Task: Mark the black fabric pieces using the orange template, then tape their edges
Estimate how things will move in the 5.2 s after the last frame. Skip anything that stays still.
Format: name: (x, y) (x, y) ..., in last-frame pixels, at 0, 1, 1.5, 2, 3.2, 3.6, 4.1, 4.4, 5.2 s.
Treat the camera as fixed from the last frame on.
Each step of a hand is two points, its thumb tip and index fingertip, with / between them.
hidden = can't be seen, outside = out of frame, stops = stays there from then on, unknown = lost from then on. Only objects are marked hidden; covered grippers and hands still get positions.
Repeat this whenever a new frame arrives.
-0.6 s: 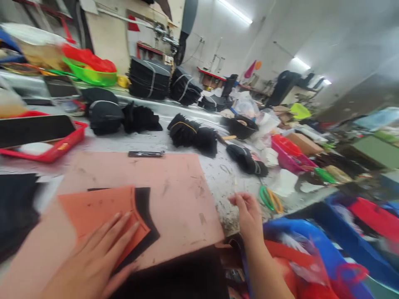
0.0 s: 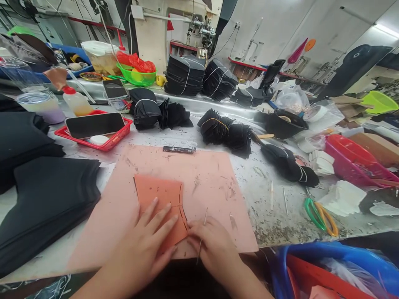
orange template: (160, 208) (161, 207) (159, 208) (160, 207) (159, 207) (159, 207) (164, 211) (160, 225) (50, 192)
thin silver marking pen: (202, 234) (196, 210) (193, 198) (200, 185) (193, 204) (200, 217) (211, 207) (223, 202) (251, 192)
black fabric piece: hidden hidden hidden hidden hidden hidden hidden (175, 217) (230, 186)
left hand: (171, 244)/(179, 218) (173, 231)/(179, 220) (172, 229)/(178, 210) (174, 231)/(179, 212) (173, 229)/(180, 210) (172, 228)/(179, 212) (173, 240)/(174, 215) (149, 287)/(165, 240) (29, 229)/(50, 211)
right hand: (192, 233)/(186, 236) (198, 219)/(188, 219) (179, 198)/(185, 211) (186, 185)/(187, 197) (180, 204)/(184, 219) (184, 216)/(189, 232) (197, 200)/(190, 209) (195, 206)/(190, 207) (238, 188)/(250, 192)

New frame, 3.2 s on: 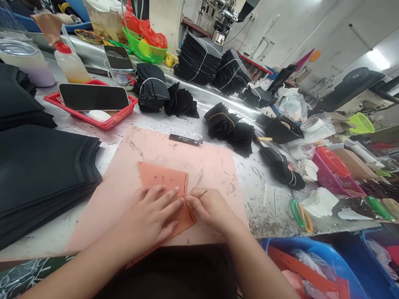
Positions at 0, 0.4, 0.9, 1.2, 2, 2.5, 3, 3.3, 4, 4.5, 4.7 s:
orange template: (164, 194) (164, 195) (168, 199) (163, 212) (38, 167) (160, 197) (145, 190) (146, 190) stops
thin silver marking pen: (201, 194) (207, 208) (220, 199) (230, 196) (252, 188) (236, 206) (218, 209) (206, 212) stops
black fabric piece: hidden hidden hidden (181, 206) (231, 181) (232, 174) (235, 179) stops
black fabric piece: hidden hidden hidden hidden (77, 173) (128, 195) (174, 192) stops
left hand: (178, 217)/(184, 199) (177, 216)/(183, 201) (177, 227)/(178, 204) (150, 270)/(168, 227) (12, 207)/(37, 188) (135, 240)/(165, 211) (136, 231)/(159, 209) (156, 224)/(168, 197) (162, 220)/(168, 197) stops
right hand: (188, 193)/(190, 208) (193, 205)/(195, 221) (209, 192)/(196, 199) (204, 197)/(196, 197) (240, 184)/(250, 188) (228, 196)/(228, 200) (210, 209)/(206, 213) (198, 212)/(196, 217) (195, 211)/(193, 216) (196, 211)/(194, 216) (199, 209)/(193, 212)

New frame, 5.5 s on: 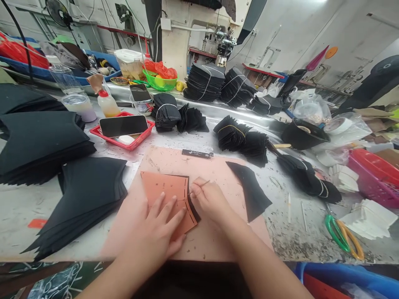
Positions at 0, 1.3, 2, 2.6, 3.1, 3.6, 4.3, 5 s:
orange template: (166, 199) (165, 201) (166, 199) (166, 201) (141, 224) (155, 212) (170, 200) (170, 199)
thin silver marking pen: (203, 185) (212, 220) (206, 211) (193, 165) (217, 161) (250, 157) (245, 187) (197, 187)
black fabric piece: (191, 204) (191, 204) (191, 204) (191, 204) (175, 204) (213, 190) (254, 190) (254, 190)
left hand: (181, 229)/(185, 209) (183, 229)/(185, 210) (181, 229)/(185, 209) (182, 229)/(184, 209) (131, 265)/(149, 228) unknown
right hand: (190, 185)/(189, 195) (199, 215)/(196, 227) (193, 210)/(198, 226) (186, 167)/(187, 176) (186, 186)/(181, 185) (237, 169)/(240, 171) (238, 188)/(234, 188) (189, 188)/(188, 196)

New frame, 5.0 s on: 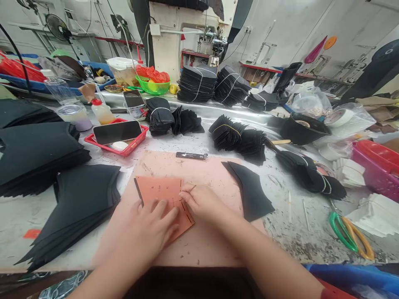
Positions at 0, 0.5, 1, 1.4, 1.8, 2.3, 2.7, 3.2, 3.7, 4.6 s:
orange template: (163, 203) (161, 212) (161, 214) (162, 207) (138, 230) (138, 221) (159, 210) (177, 201) (181, 200) (181, 205)
thin silver marking pen: (190, 190) (189, 173) (204, 191) (219, 210) (189, 205) (180, 215) (224, 203) (270, 191) (220, 223) (208, 189)
black fabric piece: (139, 193) (139, 193) (139, 193) (139, 193) (139, 193) (165, 211) (179, 213) (247, 190) stops
left hand: (173, 222)/(176, 210) (175, 221)/(177, 202) (175, 221)/(177, 200) (176, 244)/(176, 207) (132, 265)/(153, 236) (133, 257)/(143, 229) unknown
right hand: (182, 192)/(181, 200) (182, 175)/(182, 183) (186, 213)/(184, 222) (202, 204)/(197, 214) (177, 212)/(185, 211) (176, 208)/(181, 211) (213, 204)/(209, 212) (262, 184)/(265, 188) (212, 225)/(212, 230) (200, 192)/(197, 197)

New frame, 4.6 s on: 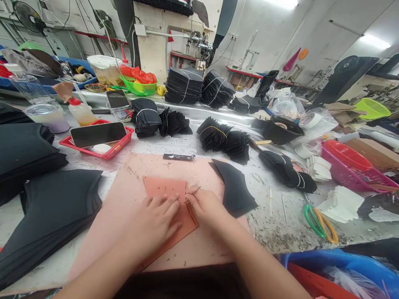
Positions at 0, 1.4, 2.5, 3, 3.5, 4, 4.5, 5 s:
orange template: (168, 209) (168, 210) hidden (154, 210) (158, 214) (158, 213) stops
thin silver marking pen: (195, 191) hidden hidden (183, 228) (196, 241) (198, 236) (186, 201) (185, 177)
black fabric piece: hidden hidden (38, 202) (128, 197) (234, 187) stops
left hand: (178, 219)/(179, 205) (182, 221)/(184, 201) (71, 218)/(84, 215) (165, 254)/(164, 232) (171, 246)/(176, 222) (171, 242)/(176, 222) (175, 243)/(176, 213) (175, 244)/(176, 215)
right hand: (187, 195)/(184, 200) (200, 228)/(195, 237) unknown

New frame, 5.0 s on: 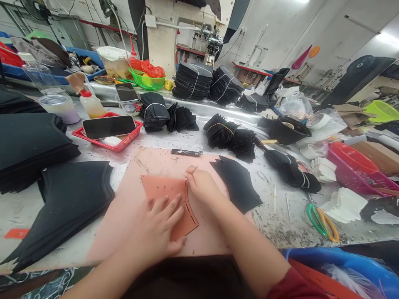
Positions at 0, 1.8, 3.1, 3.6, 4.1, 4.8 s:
orange template: (168, 202) (260, 168) (179, 198) (178, 201) stops
thin silver marking pen: (193, 171) hidden hidden (205, 183) (207, 169) (209, 193)
left hand: (183, 234)/(184, 207) (170, 231)/(175, 218) (185, 230)/(191, 217) (188, 225)/(191, 200) stops
right hand: (187, 174)/(185, 179) (285, 182)/(293, 188) (211, 208)/(202, 209) (196, 185)/(198, 193) (198, 171)/(198, 178) (197, 192)/(194, 202)

